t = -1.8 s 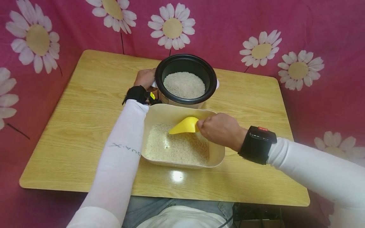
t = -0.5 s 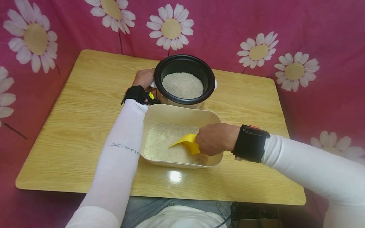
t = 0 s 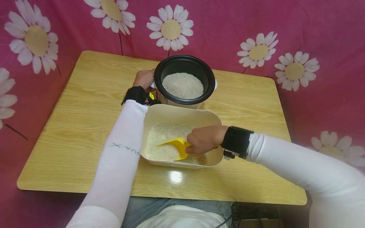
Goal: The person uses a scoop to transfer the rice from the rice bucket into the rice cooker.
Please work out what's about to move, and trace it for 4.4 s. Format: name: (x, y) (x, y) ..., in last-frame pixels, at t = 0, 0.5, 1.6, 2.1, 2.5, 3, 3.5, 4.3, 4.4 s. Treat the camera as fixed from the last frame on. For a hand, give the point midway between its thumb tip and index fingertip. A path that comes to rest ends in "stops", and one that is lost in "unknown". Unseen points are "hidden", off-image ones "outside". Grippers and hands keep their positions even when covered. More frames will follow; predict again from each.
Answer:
yellow plastic scoop: (181, 147) (178, 150) (177, 150) (178, 146) (184, 140) (192, 131) (198, 113) (196, 79) (196, 79)
right hand: (194, 150) (190, 154) (191, 156) (195, 153) (201, 150) (209, 145) (213, 130) (204, 98) (204, 98)

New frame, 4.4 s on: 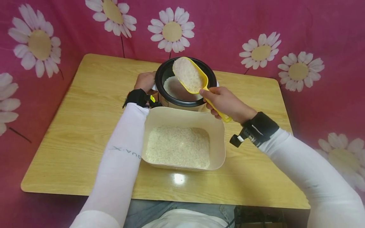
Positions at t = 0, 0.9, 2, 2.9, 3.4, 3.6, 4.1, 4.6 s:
yellow plastic scoop: (197, 81) (203, 78) (211, 64) (200, 115) (195, 134) (194, 133) (190, 129) (192, 130)
right hand: (205, 99) (210, 96) (222, 82) (215, 128) (213, 144) (211, 141) (209, 131) (209, 133)

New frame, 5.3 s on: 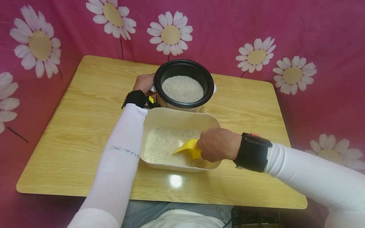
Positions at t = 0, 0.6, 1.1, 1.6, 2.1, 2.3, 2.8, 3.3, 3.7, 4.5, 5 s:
yellow plastic scoop: (193, 148) (182, 154) (176, 154) (174, 154) (175, 147) (177, 145) (188, 136) (196, 123) (200, 99) (198, 82) (199, 82)
right hand: (209, 152) (196, 159) (189, 160) (187, 160) (191, 155) (194, 154) (204, 149) (210, 139) (211, 115) (209, 100) (208, 98)

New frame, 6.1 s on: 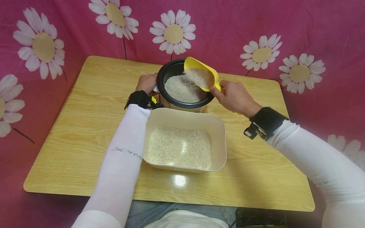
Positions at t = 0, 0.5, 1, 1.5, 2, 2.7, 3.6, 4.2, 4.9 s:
yellow plastic scoop: (208, 76) (211, 70) (209, 71) (196, 95) (187, 121) (182, 127) (177, 134) (177, 149) (178, 156)
right hand: (217, 94) (221, 88) (221, 86) (210, 109) (203, 131) (197, 135) (191, 142) (191, 154) (192, 160)

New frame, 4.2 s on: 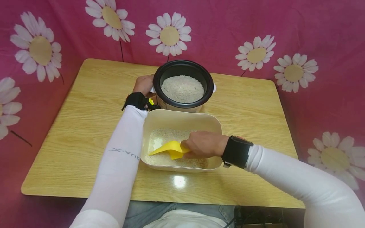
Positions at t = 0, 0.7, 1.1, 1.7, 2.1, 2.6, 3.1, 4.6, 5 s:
yellow plastic scoop: (174, 149) (176, 156) (173, 154) (176, 140) (183, 133) (189, 126) (195, 101) (201, 74) (203, 72)
right hand: (188, 154) (189, 160) (189, 159) (193, 148) (200, 144) (205, 139) (207, 119) (206, 89) (208, 87)

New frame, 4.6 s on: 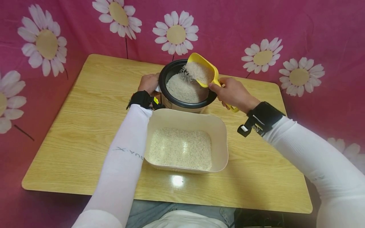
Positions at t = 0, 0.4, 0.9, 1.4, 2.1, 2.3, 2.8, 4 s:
yellow plastic scoop: (208, 74) (210, 72) (213, 70) (211, 74) (224, 83) (231, 88) (242, 109) (233, 125)
right hand: (213, 90) (215, 88) (220, 87) (222, 90) (232, 101) (236, 106) (247, 125) (238, 135)

